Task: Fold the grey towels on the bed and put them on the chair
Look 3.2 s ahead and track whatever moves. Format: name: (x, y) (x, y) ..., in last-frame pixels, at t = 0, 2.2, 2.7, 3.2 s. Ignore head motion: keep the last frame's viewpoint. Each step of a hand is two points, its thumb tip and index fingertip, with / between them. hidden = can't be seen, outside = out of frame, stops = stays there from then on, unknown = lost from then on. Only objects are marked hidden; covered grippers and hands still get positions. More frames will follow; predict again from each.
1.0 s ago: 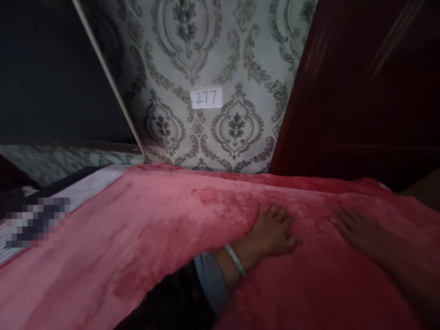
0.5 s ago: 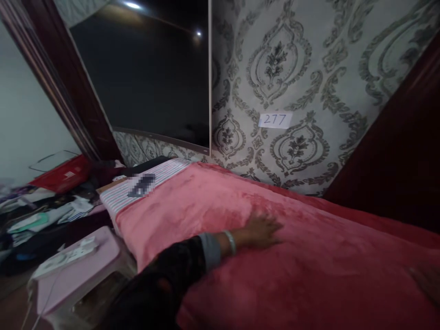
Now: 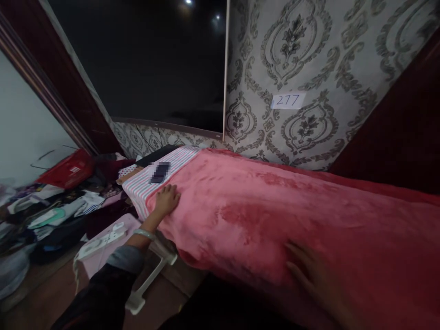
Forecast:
left hand: (178, 194)/(176, 187) (212, 205)/(215, 193) (212, 205)/(216, 194) (233, 211)/(236, 198)
right hand: (292, 265)/(282, 243) (327, 259)/(333, 242) (388, 281)/(395, 266) outside

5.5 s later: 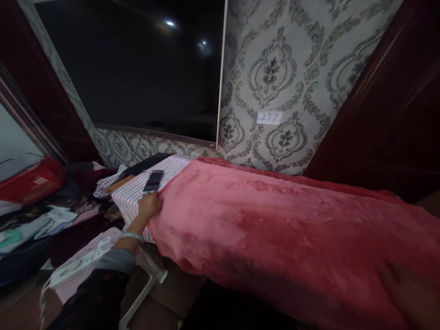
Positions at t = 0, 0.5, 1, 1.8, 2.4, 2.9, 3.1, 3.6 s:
pink fleece blanket: (282, 225) (282, 230) (283, 227) (273, 225) (282, 231) (290, 230) (293, 234) (305, 249)
left hand: (162, 198)/(159, 193) (167, 187)/(162, 192) unknown

